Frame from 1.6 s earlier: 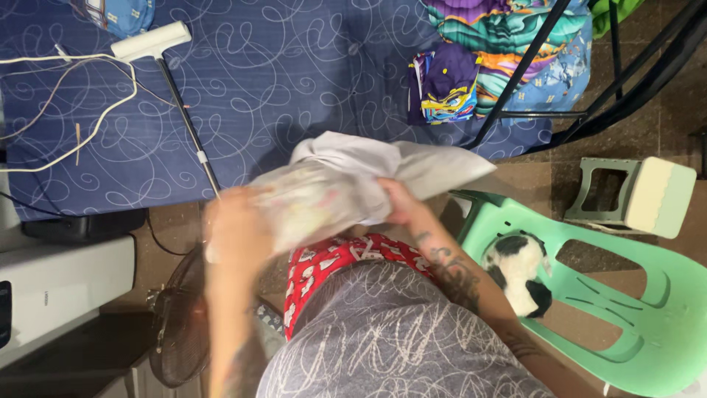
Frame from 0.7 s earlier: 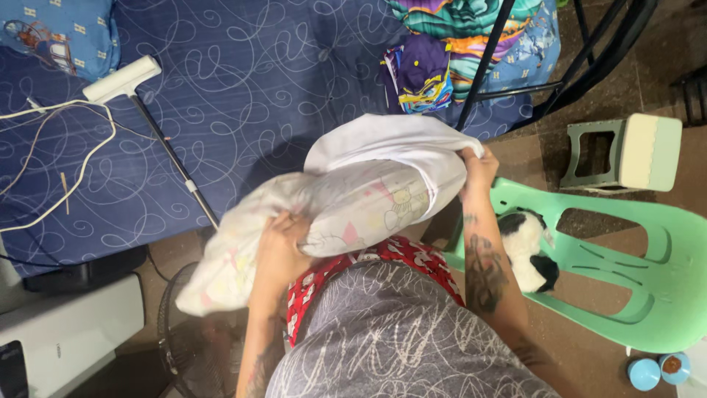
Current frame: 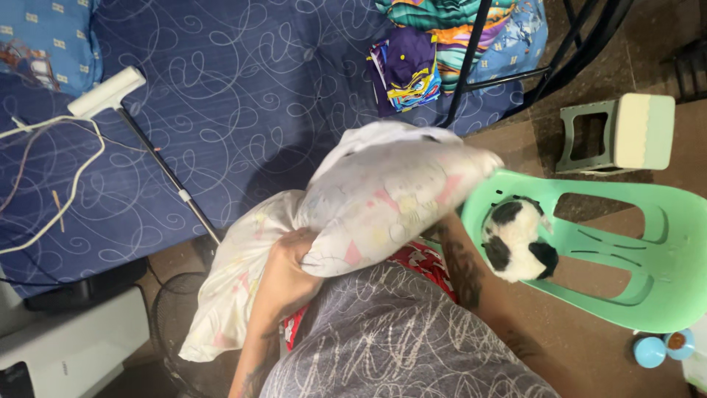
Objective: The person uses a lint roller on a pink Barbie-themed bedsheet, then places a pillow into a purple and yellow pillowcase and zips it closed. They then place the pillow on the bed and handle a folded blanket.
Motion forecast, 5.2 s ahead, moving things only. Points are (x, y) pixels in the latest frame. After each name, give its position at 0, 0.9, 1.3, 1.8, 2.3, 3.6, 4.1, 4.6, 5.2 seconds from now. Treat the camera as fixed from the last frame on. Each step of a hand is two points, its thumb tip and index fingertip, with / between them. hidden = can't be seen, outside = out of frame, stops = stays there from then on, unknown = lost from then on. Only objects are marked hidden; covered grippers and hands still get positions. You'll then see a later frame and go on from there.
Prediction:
cream cartoon-print pillow: (320, 221) (309, 142) (342, 182) (361, 208) (372, 232) (270, 90) stops
white pillowcase: (381, 135) (415, 203) (425, 209) (490, 215) (544, 143) stops
purple and yellow pillowcase: (407, 64) (407, 64) (407, 64) (407, 64) (407, 64) (407, 64) (406, 58) (341, 165) (278, 182)
left hand: (326, 260)/(325, 249) (303, 191)/(307, 171) (322, 212)/(321, 191) (338, 234)/(347, 220) (352, 255)/(359, 237) (391, 147)/(392, 143) (390, 145)/(390, 145) (366, 157)/(370, 152) (334, 290)/(327, 287)
right hand: (407, 162)/(405, 157) (454, 228)/(449, 220) (465, 246)/(457, 236) (547, 229)/(546, 222) (486, 202)/(481, 207) (412, 114)/(411, 104) (421, 95)/(422, 93) (386, 162)/(382, 148) (343, 118)/(336, 119)

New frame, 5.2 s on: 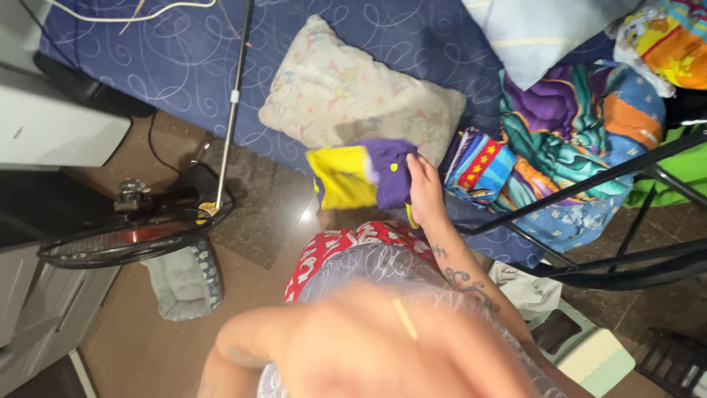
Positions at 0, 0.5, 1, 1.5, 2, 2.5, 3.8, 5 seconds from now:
purple and yellow pillowcase: (365, 177) (368, 150) (383, 174) (305, 157) (351, 179) (356, 179) (420, 154) (324, 212)
left hand: (445, 338)/(457, 333) (327, 232)/(327, 220) (311, 149)/(298, 126) (339, 156)/(350, 143) (314, 153)/(318, 151) (322, 188)/(338, 169) (286, 157)/(343, 134) (317, 174)/(325, 190)
right hand: (411, 158)/(402, 155) (404, 146)/(386, 142) (443, 171)/(436, 154) (366, 178)/(392, 136) (388, 194)/(386, 188) (401, 163)/(397, 161) (560, 125)/(519, 94) (294, 114)/(296, 118)

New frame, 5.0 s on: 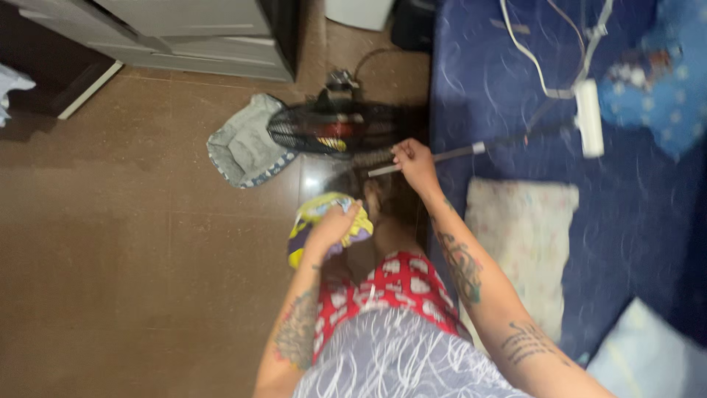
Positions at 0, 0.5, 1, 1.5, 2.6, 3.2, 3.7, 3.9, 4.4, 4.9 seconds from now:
purple and yellow pillowcase: (326, 227) (336, 250) (331, 222) (344, 217) (522, 335) (540, 346) (520, 347) (523, 338) (516, 332) (518, 325)
black electric fan: (337, 129) (357, 182) (357, 179) (343, 166) (373, 126) stops
left hand: (357, 203)/(346, 213) (366, 207)/(345, 220) (380, 198)/(355, 197) (360, 206)/(344, 200) (519, 257)/(538, 295) (543, 277)/(557, 282) (508, 347)/(508, 337) (507, 329)/(511, 320) (524, 347)/(526, 341) (522, 322)/(525, 314)
right hand: (397, 149)/(395, 152) (363, 124)/(374, 126) (355, 120)/(359, 120) (345, 141)/(357, 146) (566, 362)/(563, 333) (557, 363)/(540, 344) (539, 352)/(525, 342) (545, 342)/(532, 333) (535, 326)/(522, 314) (543, 315)/(532, 308)

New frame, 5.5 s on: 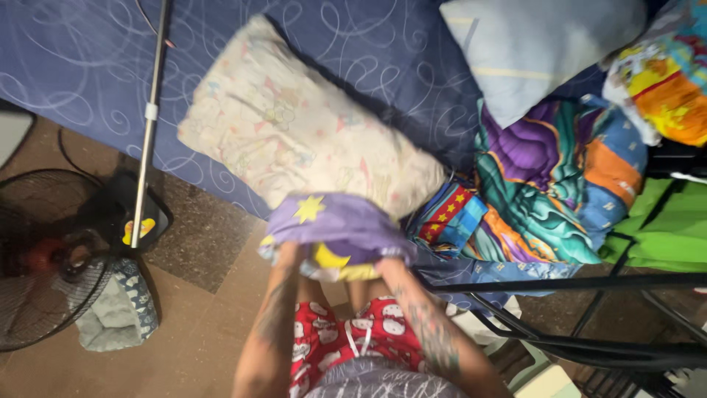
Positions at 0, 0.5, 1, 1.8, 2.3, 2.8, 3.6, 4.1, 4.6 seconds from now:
cream cartoon-print pillow: (307, 133) (272, 184) (302, 172) (295, 183) (293, 163) (293, 171) (258, 153) (336, 287) (331, 241)
purple and yellow pillowcase: (334, 232) (319, 270) (285, 261) (327, 301) (331, 265) (315, 274) (283, 259) (302, 228) (297, 191)
left hand: (310, 216)/(309, 204) (289, 252)/(288, 237) (241, 225)/(239, 208) (313, 298)/(315, 277) (301, 273)/(302, 251) (281, 272)/(291, 267) (177, 250)/(211, 226) (197, 213)/(234, 202) (210, 157)/(237, 159)
right hand: (361, 227)/(353, 227) (358, 254)/(345, 250) (344, 265)/(330, 254) (371, 278)/(358, 273) (346, 235)/(339, 232) (338, 266)/(331, 262) (344, 277)/(336, 254) (379, 280)/(376, 239) (368, 260)/(389, 242)

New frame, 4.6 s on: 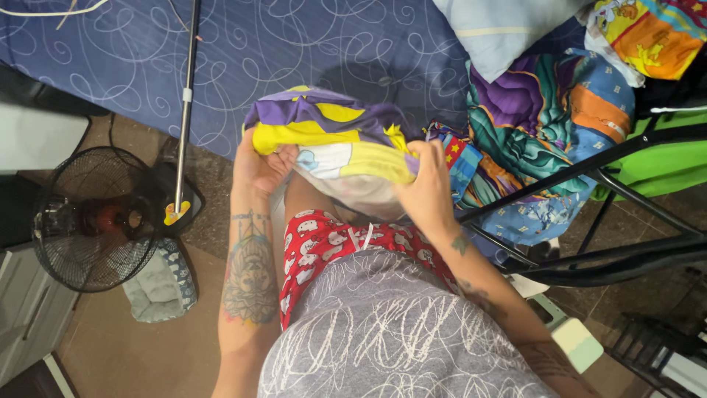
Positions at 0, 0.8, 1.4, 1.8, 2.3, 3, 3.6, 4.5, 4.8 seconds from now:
cream cartoon-print pillow: (359, 193) (339, 202) (353, 145) (325, 157) (303, 165) (278, 184) (312, 188) (373, 196) (362, 182)
purple and yellow pillowcase: (329, 135) (330, 156) (320, 188) (334, 210) (345, 225) (338, 222) (303, 213) (275, 195) (259, 172)
left hand: (256, 125)/(277, 124) (238, 163)/(254, 152) (234, 168)/(259, 163) (253, 219)/(266, 214) (268, 216)/(278, 212) (300, 247)/(312, 245) (206, 237)/(221, 228) (312, 254)/(310, 214) (310, 196)/(296, 175)
right hand: (395, 178)/(409, 155) (400, 178)/(424, 135) (401, 193)/(389, 189) (399, 189)/(394, 175) (357, 219)/(328, 182) (287, 152)/(291, 151) (351, 165)/(345, 166) (360, 230)/(345, 228) (340, 188)/(324, 187)

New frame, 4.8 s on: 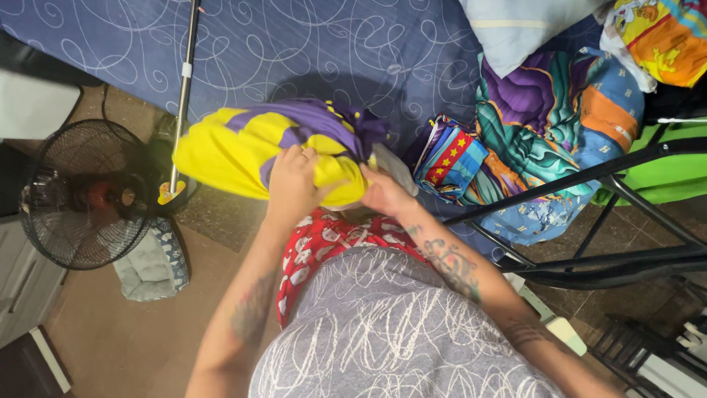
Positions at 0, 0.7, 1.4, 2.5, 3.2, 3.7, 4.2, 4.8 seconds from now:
cream cartoon-print pillow: (389, 168) (408, 140) (342, 102) (342, 97) (357, 106) (363, 121) (435, 84) (397, 169)
purple and yellow pillowcase: (282, 149) (281, 189) (299, 172) (291, 183) (288, 169) (308, 197) (304, 168) (320, 189)
left hand: (339, 179)/(325, 157) (181, 165)/(201, 159) (218, 164)/(239, 146) (305, 249)/(305, 229) (196, 184)/(186, 167) (335, 138)/(319, 138) (352, 229)/(359, 219) (355, 250)/(362, 242)
right hand: (362, 171)/(344, 169) (388, 184)/(380, 170) (373, 158)/(371, 161) (383, 122)/(375, 130) (372, 137)/(363, 139) (390, 165)/(379, 171) (453, 114)/(415, 117) (442, 126)/(444, 119)

